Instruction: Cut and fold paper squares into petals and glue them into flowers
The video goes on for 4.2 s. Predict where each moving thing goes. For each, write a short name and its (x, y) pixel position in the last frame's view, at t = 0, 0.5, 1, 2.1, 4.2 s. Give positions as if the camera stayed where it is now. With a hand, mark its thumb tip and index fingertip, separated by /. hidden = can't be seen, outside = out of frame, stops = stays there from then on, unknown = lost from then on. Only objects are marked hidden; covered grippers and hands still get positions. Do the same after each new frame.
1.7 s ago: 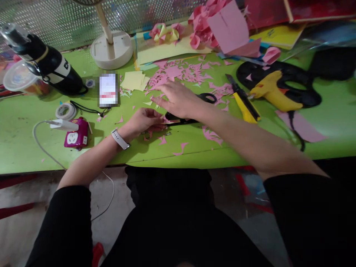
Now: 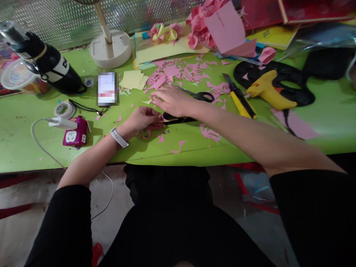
black stapler: (179, 119) (178, 119) (178, 119) (178, 119) (171, 109)
pink and yellow paper flower: (162, 119) (163, 120) (163, 120) (163, 120) (156, 102)
left hand: (164, 118)/(159, 119) (165, 117)/(160, 118) (164, 117)/(160, 119) (164, 119)/(159, 118) (173, 86)/(179, 73)

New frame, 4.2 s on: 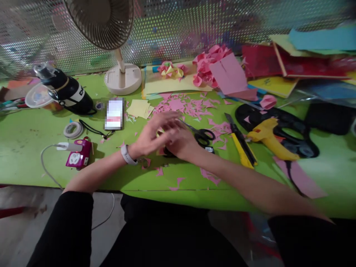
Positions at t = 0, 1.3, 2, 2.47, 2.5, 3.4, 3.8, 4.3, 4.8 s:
black stapler: (172, 152) (207, 111) stops
pink and yellow paper flower: (160, 135) (163, 131) (163, 131) (163, 132) (163, 132) (162, 135) (162, 135) (162, 142) (164, 150)
left hand: (176, 130)/(182, 119) (159, 134)/(160, 122) (159, 134)/(160, 125) (160, 136)/(161, 126) (160, 136)/(161, 126) (161, 135)/(161, 126) (161, 140)/(164, 126) (163, 146)/(164, 125) (165, 154)/(168, 127)
right hand: (157, 135)/(150, 133) (202, 103)/(210, 95) (170, 134)/(163, 131) (169, 135)/(163, 133) (169, 135)/(163, 133) (161, 143)/(156, 138) (161, 141)/(154, 135) (165, 136)/(159, 134) (160, 143)/(163, 146)

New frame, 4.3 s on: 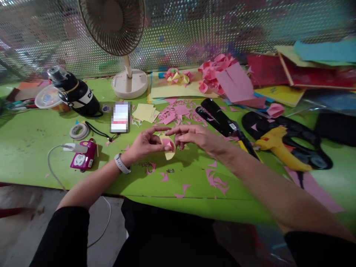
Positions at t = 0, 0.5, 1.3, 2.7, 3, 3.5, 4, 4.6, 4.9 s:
pink and yellow paper flower: (169, 146) (170, 155) (167, 134) (166, 137) (165, 137) (164, 137) (166, 136) (166, 137) (171, 134)
left hand: (171, 151)/(171, 130) (171, 159)/(174, 132) (164, 137)/(167, 126) (164, 139)/(163, 129) (165, 138)/(163, 127) (163, 136)/(162, 129) (162, 136)/(161, 133) (164, 142)/(168, 129) (156, 128)/(162, 121)
right hand: (172, 141)/(165, 139) (167, 147)/(170, 150) (171, 134)/(173, 134) (171, 137)/(166, 135) (169, 140)/(161, 135) (169, 140)/(162, 137) (169, 139)/(166, 134) (169, 138)/(167, 137) (170, 136)/(170, 135)

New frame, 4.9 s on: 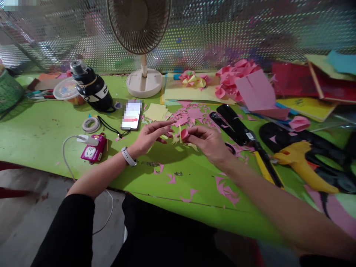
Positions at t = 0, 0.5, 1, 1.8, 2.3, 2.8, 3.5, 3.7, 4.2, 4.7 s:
pink and yellow paper flower: (184, 135) (180, 138) (180, 138) (178, 132) (178, 131) (178, 132) (179, 137) (180, 138) stops
left hand: (170, 127)/(175, 122) (173, 132)/(178, 130) (173, 133)/(177, 132) (170, 133)/(173, 129) (170, 133)/(172, 129) (171, 133)/(173, 129) (172, 137)/(178, 130) (172, 138)/(178, 133) (173, 140)/(178, 134) (168, 139)/(176, 135)
right hand: (182, 138)/(182, 136) (179, 141)/(178, 140) (179, 141)/(178, 140) (192, 131)/(185, 127) (188, 133)/(184, 128) (188, 134)/(184, 130) (186, 135)/(180, 132) (183, 140)/(176, 133) (186, 139)/(176, 136) (184, 141)/(176, 136)

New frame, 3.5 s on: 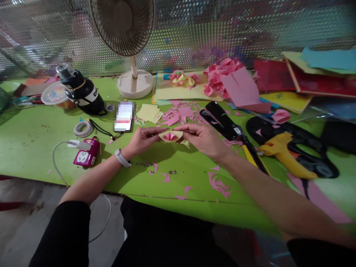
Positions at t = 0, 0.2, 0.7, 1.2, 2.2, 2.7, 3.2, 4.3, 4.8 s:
pink and yellow paper flower: (171, 136) (171, 138) (170, 139) (171, 140) (170, 137) (171, 136) (169, 137) (171, 138) (164, 132)
left hand: (164, 137)/(169, 130) (164, 138)/(169, 133) (165, 140)/(170, 134) (160, 140)/(168, 135) (166, 153)/(175, 134) (168, 139)/(171, 137) (166, 140)/(169, 132) (165, 139)/(167, 136) (160, 133)/(160, 131)
right hand: (177, 135)/(171, 132) (174, 139)/(168, 133) (177, 138)/(167, 136) (175, 140)/(167, 136) (170, 148)/(162, 135) (176, 138)/(170, 142) (173, 139)/(167, 134) (174, 139)/(173, 138) (173, 136)/(170, 130)

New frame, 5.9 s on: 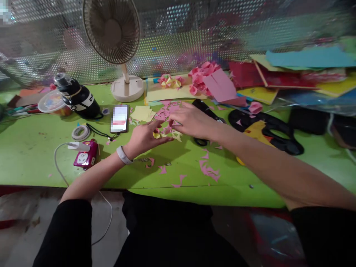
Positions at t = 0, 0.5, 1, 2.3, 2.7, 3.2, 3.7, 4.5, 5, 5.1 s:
black-handled scissors: (199, 140) (197, 134) (201, 135) (195, 135) (194, 139) stops
small pink paper square: (166, 124) (177, 127) (178, 129) (171, 122) (172, 123) (174, 125) (174, 125) (173, 125) (175, 128) (175, 128)
left hand: (170, 139)/(166, 124) (176, 130)/(173, 132) (185, 133)/(178, 133) (176, 126)/(171, 127) (178, 128)/(174, 130) (179, 129)/(176, 130) (178, 130)/(177, 130) (178, 129)/(175, 131) (181, 132)/(179, 132) (180, 132)/(179, 132)
right hand: (173, 125)/(169, 128) (203, 139)/(205, 139) (206, 143)/(207, 141) (195, 146)/(197, 143) (193, 147)/(194, 146) (190, 151)/(194, 147) (189, 150)/(195, 147) stops

